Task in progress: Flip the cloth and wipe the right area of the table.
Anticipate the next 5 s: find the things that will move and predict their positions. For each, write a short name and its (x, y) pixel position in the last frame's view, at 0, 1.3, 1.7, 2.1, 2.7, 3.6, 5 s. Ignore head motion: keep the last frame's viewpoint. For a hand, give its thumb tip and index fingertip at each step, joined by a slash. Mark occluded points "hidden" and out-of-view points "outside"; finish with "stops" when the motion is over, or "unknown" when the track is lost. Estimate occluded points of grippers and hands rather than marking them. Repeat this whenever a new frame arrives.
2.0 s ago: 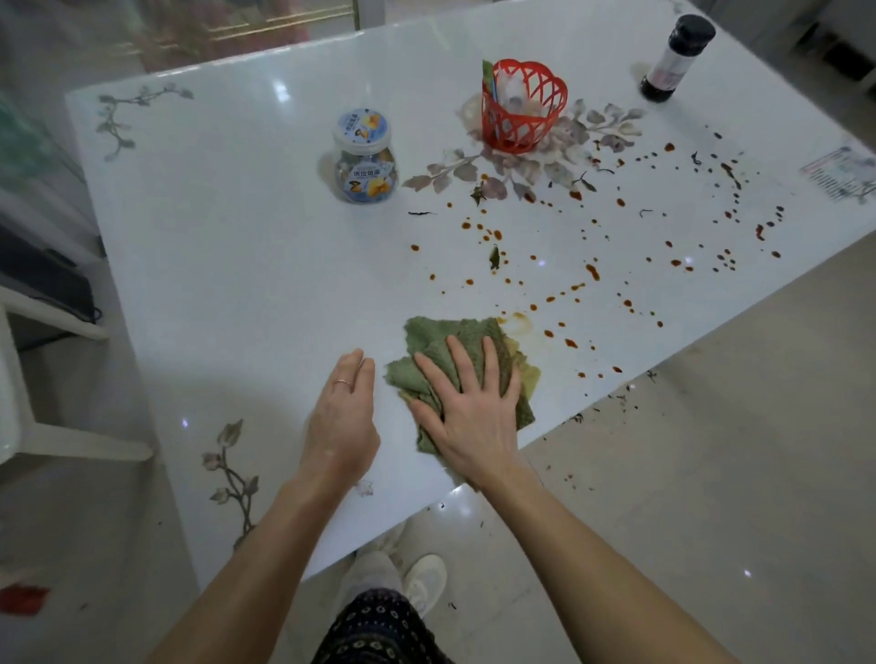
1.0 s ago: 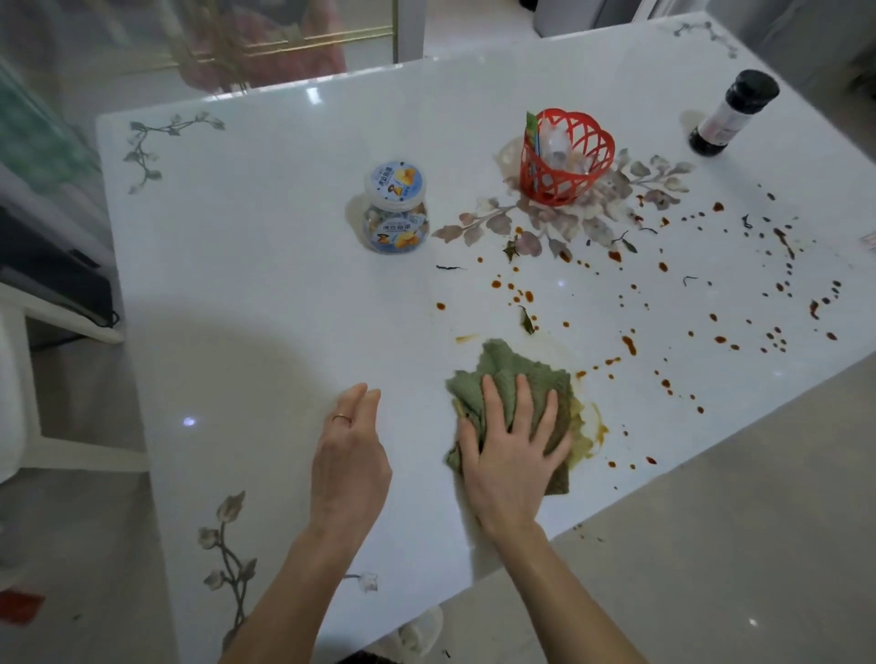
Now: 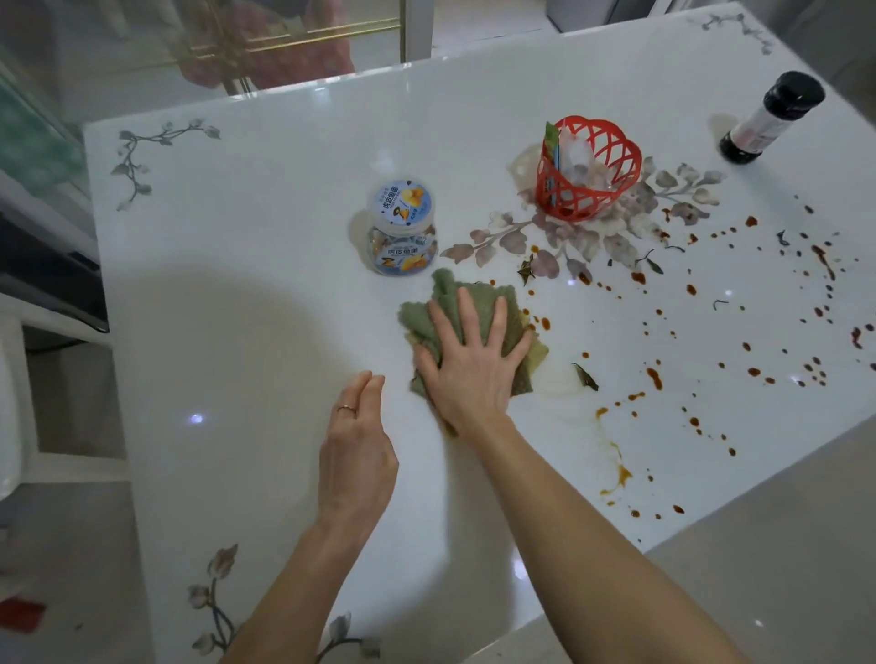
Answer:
green and yellow cloth: (468, 344) (504, 384) (520, 404) (536, 390) (527, 429) (511, 371) (486, 249)
left hand: (362, 429)/(374, 377) (375, 434)/(391, 380) (387, 410)/(404, 362) (387, 408)/(408, 362) (385, 416)/(406, 369) (377, 396)/(394, 336) (421, 353)/(436, 301)
right hand: (422, 345)/(436, 306) (455, 380)/(482, 350) (474, 399)/(502, 364) (489, 383)/(514, 351) (482, 428)/(506, 392) (467, 365)/(485, 336) (455, 242)/(461, 213)

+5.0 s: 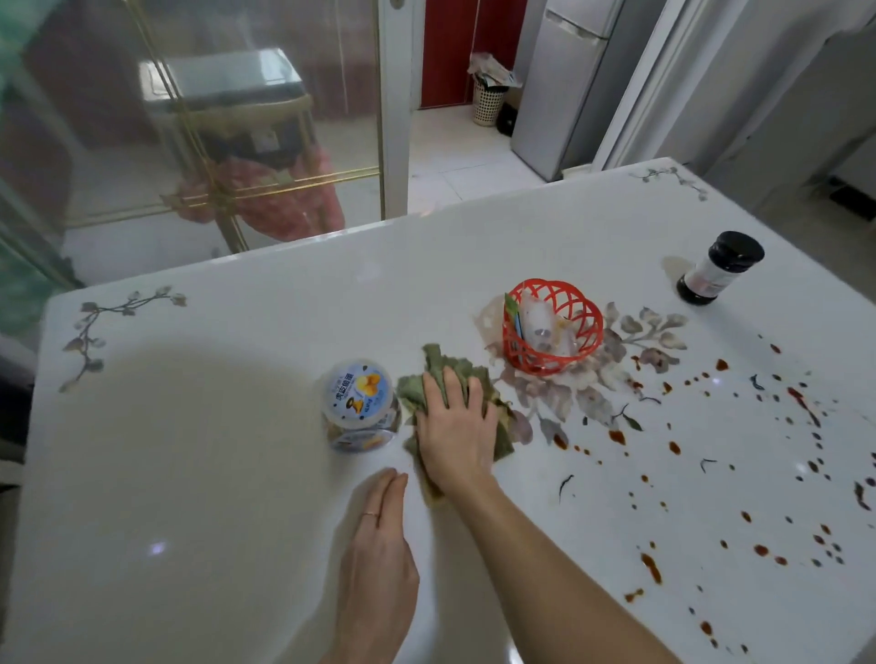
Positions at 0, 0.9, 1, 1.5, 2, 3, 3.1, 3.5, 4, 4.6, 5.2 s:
green and yellow cloth: (454, 413) (526, 439) (513, 423) (507, 434) (526, 464) (558, 462) (550, 484) (553, 499) (531, 586) outside outside
left hand: (382, 553)/(399, 484) (414, 558)/(433, 478) (413, 552)/(433, 475) (416, 539)/(434, 469) (412, 525)/(430, 460) (418, 524)/(430, 473) (413, 519)/(427, 469) (417, 608)/(438, 536) outside/(411, 641) outside outside
right hand: (421, 410)/(427, 375) (487, 427)/(507, 393) (474, 413)/(488, 380) (466, 442)/(479, 419) (488, 471)/(493, 435) (518, 465)/(531, 434) (508, 486)/(524, 451) (513, 508)/(519, 462) (484, 592)/(496, 540) outside outside

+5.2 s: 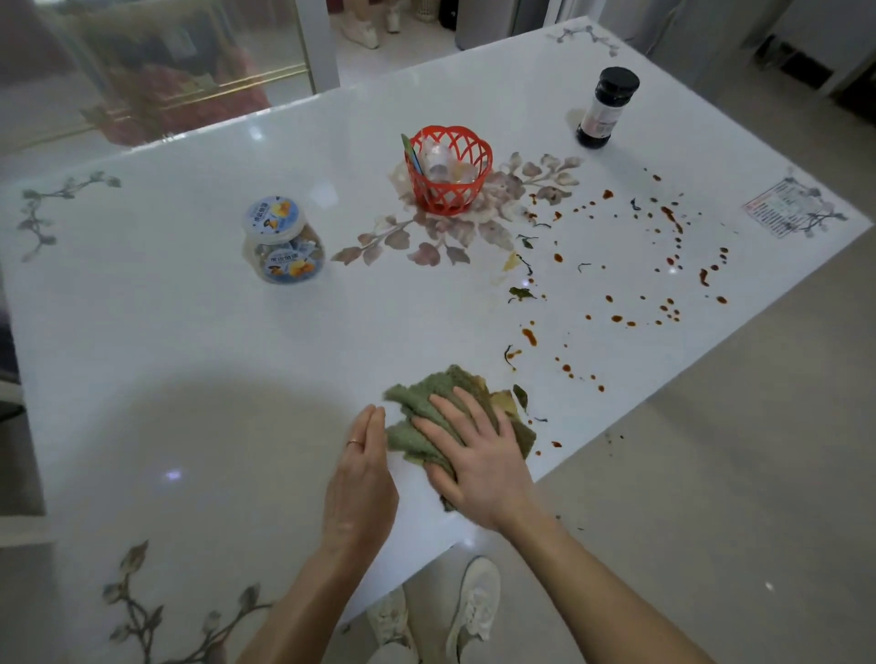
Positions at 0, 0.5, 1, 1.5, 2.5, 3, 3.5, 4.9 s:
green and yellow cloth: (458, 430) (494, 432) (517, 420) (528, 417) (549, 384) (540, 361) (501, 341) (543, 323)
left hand: (369, 465)/(374, 410) (385, 477)/(385, 419) (405, 471)/(404, 413) (415, 446)/(415, 389) (422, 435)/(417, 381) (420, 422)/(415, 373) (402, 401)/(411, 372) (404, 364)/(400, 315)
right hand: (430, 458)/(422, 416) (480, 469)/(464, 429) (505, 455)/(485, 419) (515, 446)/(498, 418) (520, 406)/(503, 379) (510, 380)/(499, 347) (472, 358)/(462, 327) (511, 319)/(516, 298)

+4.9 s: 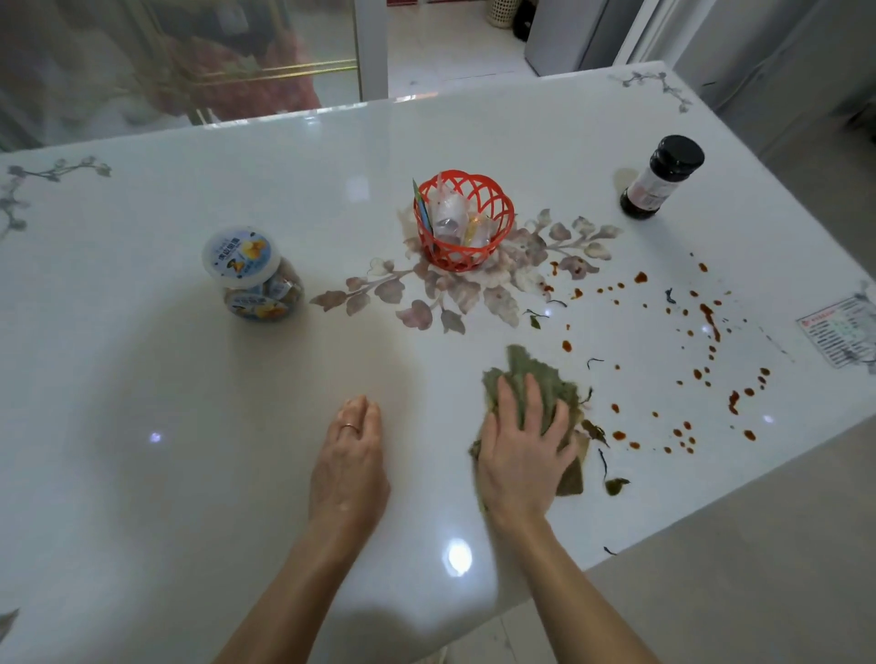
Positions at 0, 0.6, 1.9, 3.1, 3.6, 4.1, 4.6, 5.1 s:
green and yellow cloth: (531, 424) (550, 450) (398, 340) (517, 303) (521, 326) (526, 369) (537, 387) (543, 400)
left hand: (357, 450)/(366, 389) (359, 449)/(370, 392) (337, 412)/(351, 368) (421, 335)/(439, 291) (429, 337)/(444, 292) (434, 343)/(445, 290) (432, 346)/(446, 293) (435, 343)/(456, 313)
right hand: (495, 414)/(508, 386) (518, 456)/(516, 419) (365, 361)/(354, 323) (486, 285)/(502, 260) (492, 311)/(509, 286) (495, 356)/(511, 330) (505, 374)/(524, 345) (510, 388)/(522, 358)

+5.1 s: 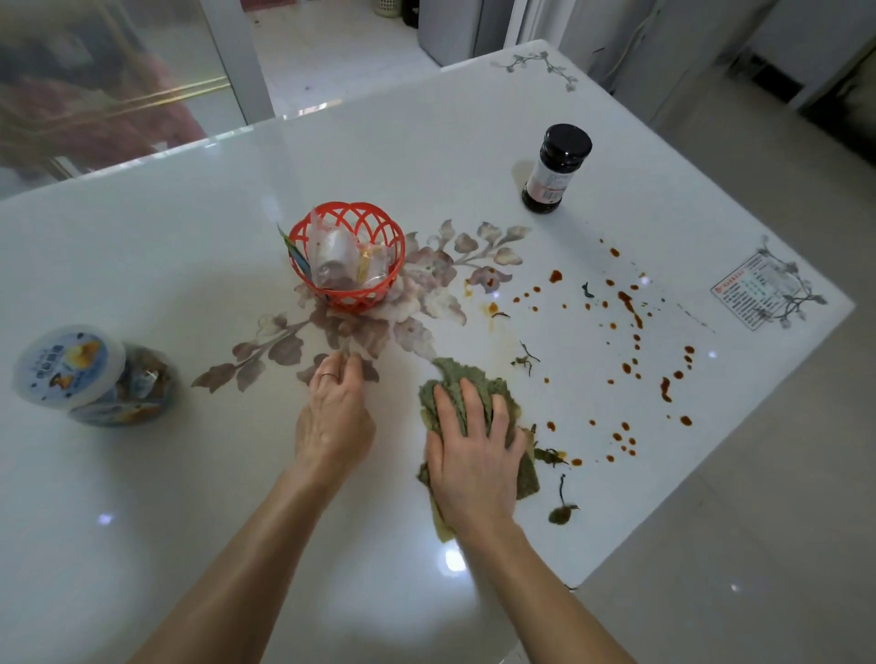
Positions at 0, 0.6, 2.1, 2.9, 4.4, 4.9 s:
green and yellow cloth: (475, 437) (479, 438) (539, 500) (617, 463) (595, 454) (572, 407)
left hand: (343, 405)/(364, 362) (372, 460)/(377, 395) (408, 523)/(407, 451) (434, 524)/(427, 456) (444, 520)/(432, 450) (426, 511)/(428, 448)
right hand: (438, 432)/(447, 393) (441, 433)/(443, 396) (510, 527)/(491, 489) (578, 473)/(561, 434) (557, 465)/(541, 424) (536, 403)/(532, 365)

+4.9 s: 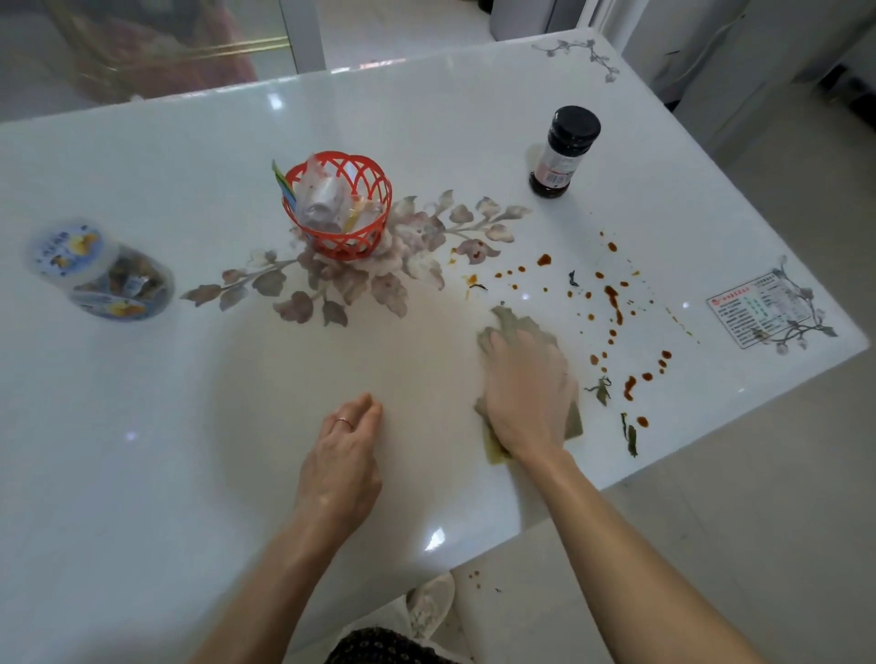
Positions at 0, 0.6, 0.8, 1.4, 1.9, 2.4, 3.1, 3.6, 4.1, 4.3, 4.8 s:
green and yellow cloth: (527, 385) (503, 371) (432, 382) (436, 327) (449, 293) (469, 298) (498, 281) (500, 314) (520, 354) (551, 345) (567, 361)
left hand: (356, 446)/(374, 392) (351, 432)/(372, 394) (351, 408)/(368, 374) (358, 350)/(363, 312) (383, 310)/(389, 270) (388, 330)/(394, 284) (386, 310)/(397, 259) (389, 319)/(399, 265) (389, 317)/(397, 265) (389, 319)/(399, 269) (420, 345)/(437, 303)
right hand: (491, 374)/(499, 339) (471, 360)/(481, 326) (396, 384)/(394, 347) (394, 313)/(406, 286) (410, 281)/(420, 250) (433, 284)/(451, 261) (471, 259)/(496, 236) (471, 293)/(495, 270) (491, 332)/(512, 305) (521, 325)/(540, 298) (536, 344)/(545, 317)

